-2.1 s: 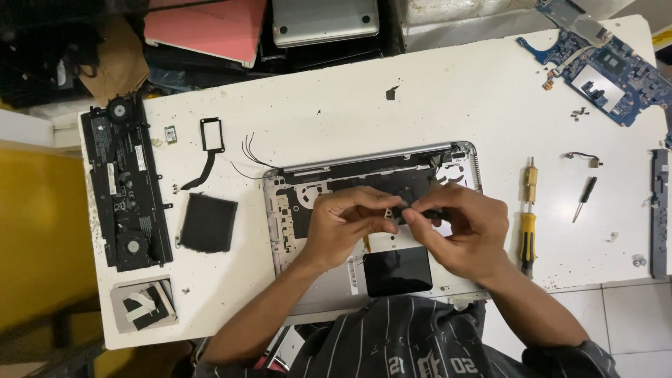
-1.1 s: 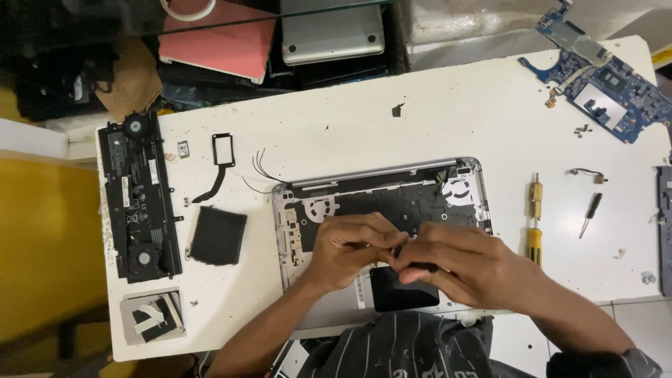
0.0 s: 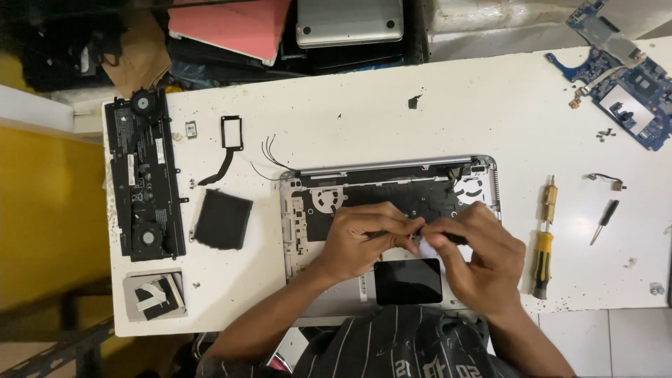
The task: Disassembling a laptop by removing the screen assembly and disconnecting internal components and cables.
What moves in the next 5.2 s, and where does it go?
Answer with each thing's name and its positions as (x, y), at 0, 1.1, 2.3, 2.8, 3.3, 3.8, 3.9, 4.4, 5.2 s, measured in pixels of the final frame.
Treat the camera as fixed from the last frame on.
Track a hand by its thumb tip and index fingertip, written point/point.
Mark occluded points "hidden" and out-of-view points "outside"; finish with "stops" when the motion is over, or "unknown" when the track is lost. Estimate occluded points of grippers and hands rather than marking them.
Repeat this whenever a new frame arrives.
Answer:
small metal hinge bracket: (416, 238) (414, 239) (414, 248) (410, 245) (416, 247) (411, 257) (415, 253) (406, 239) (405, 244)
black-handled hand tool: (449, 237) (445, 256) (450, 258) (455, 249) (462, 251) (453, 256) (460, 244) (447, 242) (444, 255)
left hand: (413, 242)/(421, 231) (412, 241)/(416, 237) (415, 253)/(417, 246) (406, 248)/(410, 244) (410, 247)/(412, 246) (413, 256)/(411, 262) (411, 258)/(413, 256) (407, 242)/(407, 242) (405, 247)/(407, 241)
right hand: (431, 237)/(428, 230) (423, 261)/(415, 251) (427, 258)/(422, 250) (431, 250)/(429, 238) (442, 253)/(430, 256) (431, 260)/(420, 255) (436, 246)/(424, 241) (425, 241)/(418, 231) (421, 261)/(410, 255)

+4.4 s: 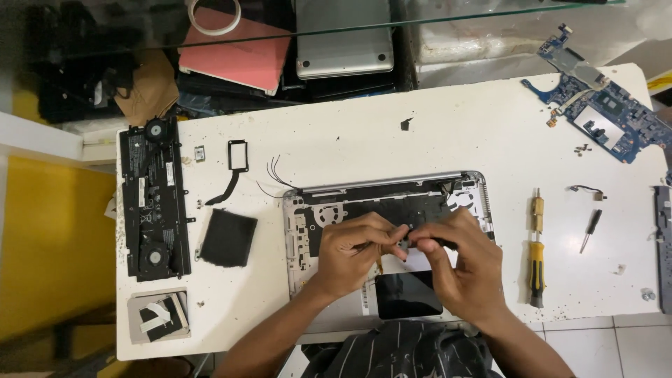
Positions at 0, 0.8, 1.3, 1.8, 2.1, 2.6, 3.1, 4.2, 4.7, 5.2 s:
small metal hinge bracket: (404, 242) (403, 246) (404, 249) (404, 249) (407, 249) (402, 245) (401, 252) (404, 250) (400, 252) (403, 256)
black-handled hand tool: (441, 243) (439, 254) (438, 262) (440, 260) (443, 247) (439, 245) (434, 264) (440, 249) (437, 257) (445, 245)
left hand: (405, 245)/(405, 245) (403, 249)/(405, 243) (403, 251)/(407, 244) (405, 254)/(409, 246) (409, 252)/(410, 256) (401, 248)/(402, 246) (404, 256)/(404, 252) (404, 250)/(404, 250) (402, 252)/(404, 251) (400, 257)/(398, 259)
right hand: (421, 242)/(414, 234) (418, 259)/(408, 256) (417, 267)/(406, 266) (417, 265)/(405, 260) (421, 251)/(415, 248) (417, 245)/(413, 240) (412, 273)/(402, 268) (417, 251)/(412, 245) (413, 265)/(404, 266) (423, 249)/(413, 250)

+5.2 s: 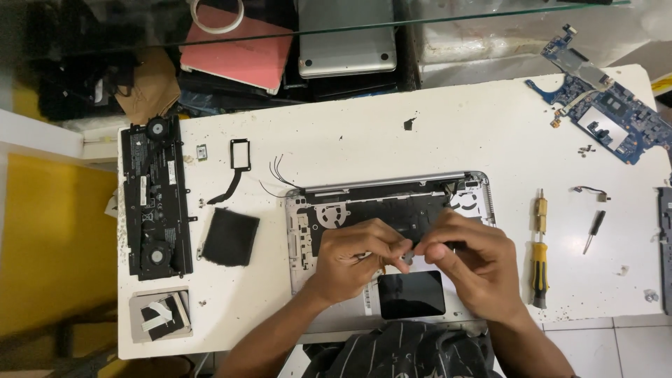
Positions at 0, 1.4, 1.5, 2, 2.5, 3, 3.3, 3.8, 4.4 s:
small metal hinge bracket: (407, 256) (407, 254) (406, 251) (406, 244) (405, 232) (405, 237) (402, 235) (394, 236) (399, 241)
black-handled hand tool: (449, 246) (448, 243) (444, 246) (441, 234) (439, 243) (442, 240) (441, 235) (431, 248) (439, 249)
left hand: (404, 258)/(402, 260) (401, 257)/(389, 264) (400, 254)/(391, 260) (404, 241)/(398, 252) (398, 233)/(391, 242) (399, 237)/(390, 246) (397, 238)/(391, 244) (390, 240)/(377, 250) (395, 242)/(386, 252)
right hand: (428, 250)/(417, 251) (428, 246)/(416, 252) (421, 251)/(413, 255) (419, 228)/(411, 239) (416, 243)/(405, 240) (421, 243)/(408, 248) (421, 232)/(412, 228) (407, 247)/(400, 242) (415, 250)/(405, 247)

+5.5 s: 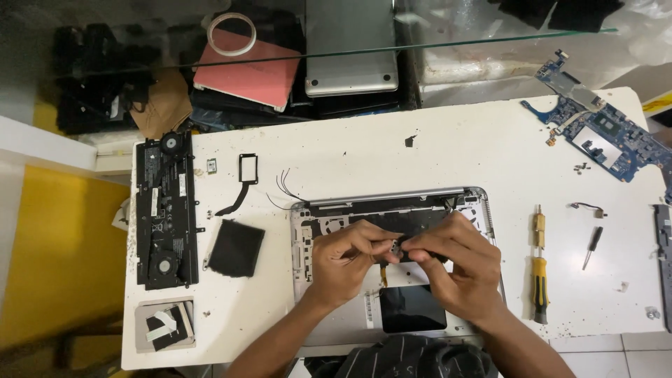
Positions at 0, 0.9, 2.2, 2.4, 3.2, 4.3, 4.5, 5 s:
left hand: (388, 250)/(380, 259) (390, 247)/(386, 255) (397, 251)/(392, 260) (399, 253)/(390, 262) (397, 250)/(384, 262) (395, 250)/(389, 261) (399, 244)/(394, 260) (394, 249)/(389, 258)
right hand: (412, 253)/(408, 243) (414, 250)/(408, 241) (421, 248)/(413, 242) (418, 252)/(411, 246) (416, 265)/(404, 265) (421, 250)/(410, 249) (417, 257)/(405, 266) (417, 261)/(402, 264)

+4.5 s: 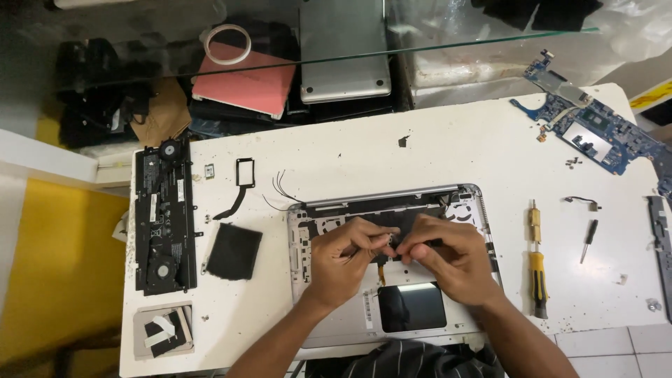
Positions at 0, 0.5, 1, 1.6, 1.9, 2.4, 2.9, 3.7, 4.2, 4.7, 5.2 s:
black-handled hand tool: (428, 244) (430, 247) (423, 244) (425, 231) (429, 242) (441, 233) (435, 240) (436, 243) (432, 247) (431, 239) (433, 236)
left hand: (391, 235)/(387, 251) (387, 240)/(382, 249) (377, 234)/(373, 243) (383, 233)/(376, 244) (385, 234)/(379, 244) (391, 244)/(388, 251) (388, 242)/(380, 250) (391, 239)/(387, 248) (394, 237)/(386, 246) (390, 235)/(384, 246) (391, 232)/(385, 239)
right hand: (409, 245)/(398, 256) (409, 249)/(395, 254) (403, 247)/(387, 250) (405, 236)/(397, 221) (404, 250)/(394, 243) (420, 235)/(409, 240) (416, 237)/(407, 235) (417, 238)/(403, 243) (407, 245)/(399, 257) (409, 238)/(401, 246) (413, 237)/(400, 245)

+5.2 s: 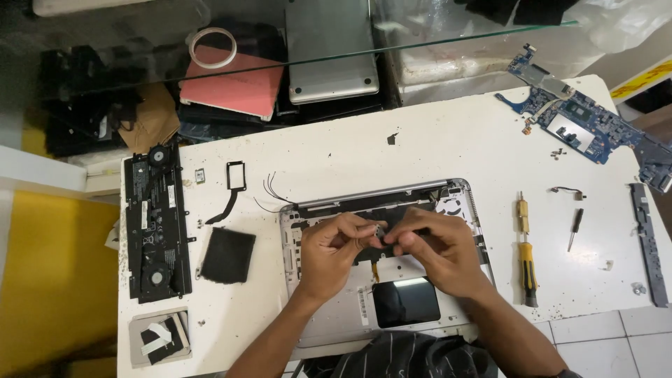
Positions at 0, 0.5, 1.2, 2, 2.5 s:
left hand: (378, 230)/(373, 237) (378, 232)/(374, 237) (382, 234)/(376, 243) (380, 243)/(373, 249) (378, 243)/(370, 249)
right hand: (399, 233)/(387, 242) (402, 238)/(392, 248) (403, 238)/(392, 247) (403, 250)/(388, 246) (404, 246)/(390, 246)

